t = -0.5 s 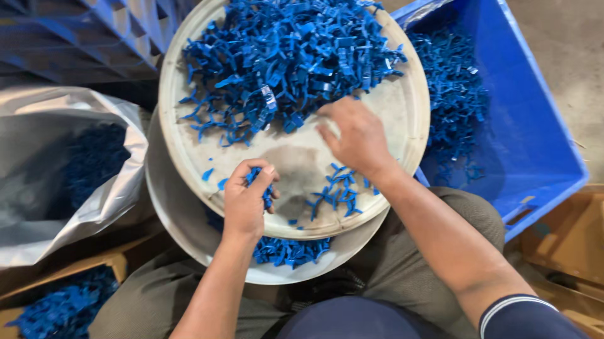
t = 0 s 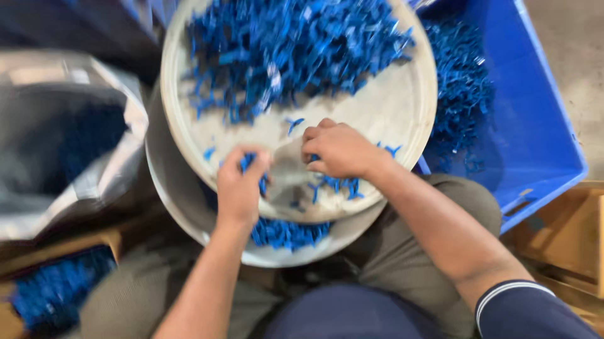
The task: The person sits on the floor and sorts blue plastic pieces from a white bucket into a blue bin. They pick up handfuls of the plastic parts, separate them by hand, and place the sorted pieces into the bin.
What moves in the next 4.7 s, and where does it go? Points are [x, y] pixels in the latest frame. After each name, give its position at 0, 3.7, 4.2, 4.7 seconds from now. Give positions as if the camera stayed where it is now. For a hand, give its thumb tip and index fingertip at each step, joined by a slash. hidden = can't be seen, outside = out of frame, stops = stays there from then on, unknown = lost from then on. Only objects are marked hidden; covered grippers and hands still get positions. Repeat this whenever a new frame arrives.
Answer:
small bunch of blue plastic clips: hidden [290, 179] [310, 184] [304, 232]
right hand: [314, 168]/[309, 161] [311, 206]/[306, 192] [308, 184]/[304, 175] [320, 233]/[313, 226]

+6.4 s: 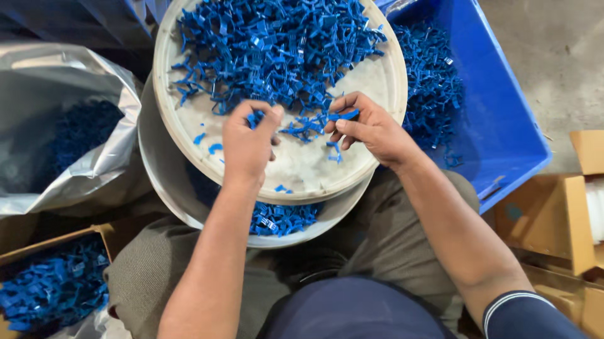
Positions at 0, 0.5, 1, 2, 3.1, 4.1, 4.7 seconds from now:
first handful of small blue plastic pieces: [256, 120] [294, 174] [293, 165] [283, 162] hidden hidden hidden
blue plastic sprue with clips: [342, 117] [324, 140] [335, 129] hidden hidden hidden hidden
left hand: [281, 107]/[276, 112] [310, 157]/[308, 167] [302, 142]/[305, 150] [290, 138]/[291, 143] [93, 126]/[38, 104] [311, 161]/[293, 148] [241, 153]/[240, 149]
right hand: [341, 124]/[335, 110] [329, 143]/[321, 138] [324, 137]/[325, 132] [323, 142]/[322, 129] [330, 132]/[322, 121] [313, 161]/[309, 153] [335, 139]/[332, 130]

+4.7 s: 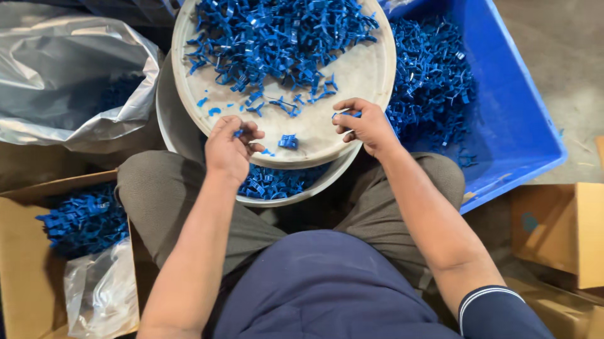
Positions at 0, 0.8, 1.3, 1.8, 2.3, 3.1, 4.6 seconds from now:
second handful of small blue plastic pieces: [240, 134] [258, 153] [266, 151] [275, 150] hidden hidden [243, 144]
blue plastic sprue with clips: [323, 94] [292, 116] [301, 140] [311, 135] [301, 143] [304, 154] hidden
left hand: [242, 123]/[241, 120] [278, 153]/[272, 142] [298, 156]/[289, 158] [276, 139]/[278, 141] [290, 149]/[290, 157] [295, 147]/[292, 153] [238, 120]/[241, 118]
right hand: [334, 121]/[333, 113] [290, 113]/[295, 111] [306, 133]/[308, 136] [324, 129]/[324, 127] [304, 147]/[302, 139] [293, 166]/[290, 125] [290, 194]/[277, 185]

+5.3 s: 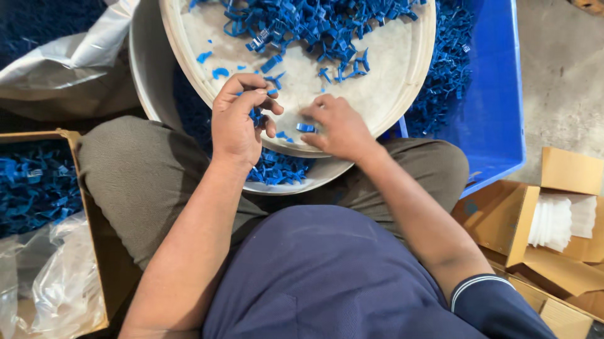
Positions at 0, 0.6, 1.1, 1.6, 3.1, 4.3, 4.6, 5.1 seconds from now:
second handful of small blue plastic pieces: [257, 113] [254, 113] [272, 121] [282, 115] [276, 118] [282, 126] [280, 120] [275, 124]
left hand: [260, 93]/[260, 88] [255, 88]/[251, 89] [275, 88]/[280, 89] [279, 86]/[289, 87] [288, 99]/[284, 95] [289, 99]/[289, 98] [276, 91]/[286, 94] [269, 88]/[280, 100]
right hand: [310, 134]/[308, 113] [284, 103]/[282, 86] [335, 86]/[340, 78] [324, 96]/[329, 79] [350, 93]/[350, 88] [356, 97]/[364, 93] [319, 90]/[329, 67] [364, 99]/[364, 83]

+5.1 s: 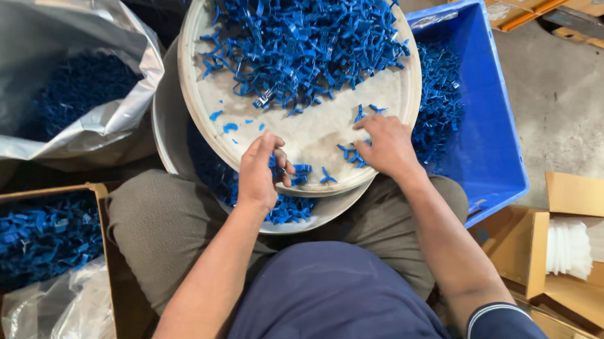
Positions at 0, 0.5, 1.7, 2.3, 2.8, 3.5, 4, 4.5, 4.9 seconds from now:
second handful of small blue plastic pieces: [276, 168] [270, 159] [282, 158] [282, 156] [282, 157] [286, 163] [291, 165] [293, 174] [295, 181]
blue plastic sprue with clips: hidden hidden hidden hidden [312, 138] [312, 138] [303, 144] [285, 157] [297, 156]
left hand: [271, 138]/[280, 147] [281, 143]/[281, 146] [297, 147]/[292, 143] [301, 147]/[296, 142] [298, 155]/[297, 154] [303, 154]/[300, 151] [316, 158]/[310, 157] [303, 153]/[305, 150] [309, 160]/[310, 151]
right hand: [355, 142]/[354, 129] [293, 118]/[292, 99] [342, 143]/[331, 120] [320, 150]/[332, 150] [319, 163]/[319, 158] [335, 142]/[341, 140] [327, 145]/[333, 143] [318, 164]/[319, 166] [319, 162]/[312, 153]

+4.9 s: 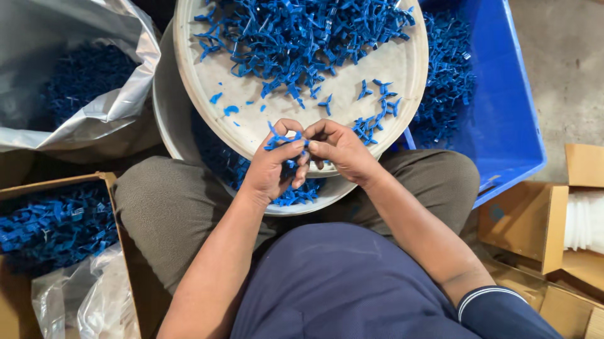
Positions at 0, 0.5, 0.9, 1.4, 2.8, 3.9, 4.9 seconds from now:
second handful of small blue plastic pieces: [290, 166] [292, 162] [294, 160] [297, 157] [272, 141] [286, 108] outside
blue plastic sprue with clips: [285, 140] [298, 156] [308, 152] [326, 152] hidden hidden hidden
left hand: [302, 143]/[303, 134] [320, 168]/[316, 170] [325, 164]/[322, 169] [301, 137]/[311, 130] [266, 109]/[272, 116] [310, 101]/[307, 108] [32, 4]/outside
right hand: [314, 144]/[307, 136] [300, 162]/[301, 146] [320, 130]/[325, 135] [325, 129]/[321, 130] [368, 105]/[373, 92] [310, 116]/[309, 108] [312, 96]/[313, 79]

